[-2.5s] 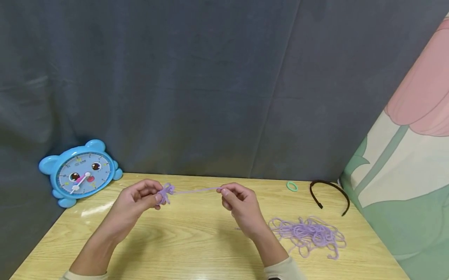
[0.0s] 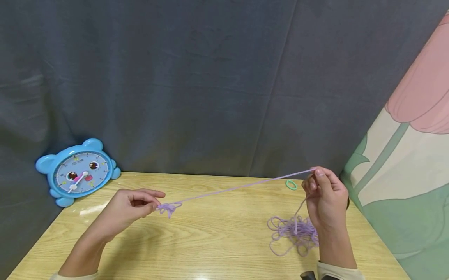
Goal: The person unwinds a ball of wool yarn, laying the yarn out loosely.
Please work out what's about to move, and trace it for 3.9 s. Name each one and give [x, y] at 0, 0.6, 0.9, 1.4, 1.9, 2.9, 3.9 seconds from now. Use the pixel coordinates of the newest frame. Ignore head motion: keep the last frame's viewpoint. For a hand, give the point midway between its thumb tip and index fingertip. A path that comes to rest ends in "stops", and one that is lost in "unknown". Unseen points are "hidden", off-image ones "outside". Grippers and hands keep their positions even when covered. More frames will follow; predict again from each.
purple wool yarn: [168, 208] [173, 209] [168, 204] [165, 199] [159, 197] [159, 204] [162, 203]
left hand: [165, 204] [167, 207] [162, 201] [159, 196] [154, 198] [160, 200] [154, 196]
right hand: [319, 172] [332, 171] [345, 171] [359, 176] [372, 178] [385, 181] [370, 199]

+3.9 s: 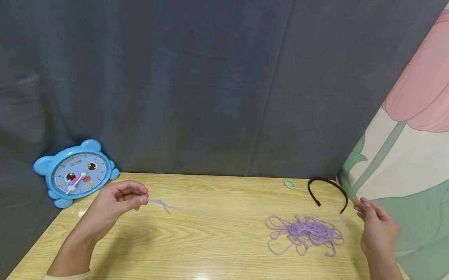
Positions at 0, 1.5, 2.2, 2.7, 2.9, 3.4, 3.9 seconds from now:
purple wool yarn: [160, 203] [171, 208] [176, 204] [172, 204] [170, 205] [184, 200] [200, 196]
left hand: [152, 196] [163, 200] [165, 200] [159, 200] [160, 199] [158, 193] [155, 191]
right hand: [368, 198] [189, 215] [212, 213] [215, 214] [214, 215] [230, 208] [251, 199]

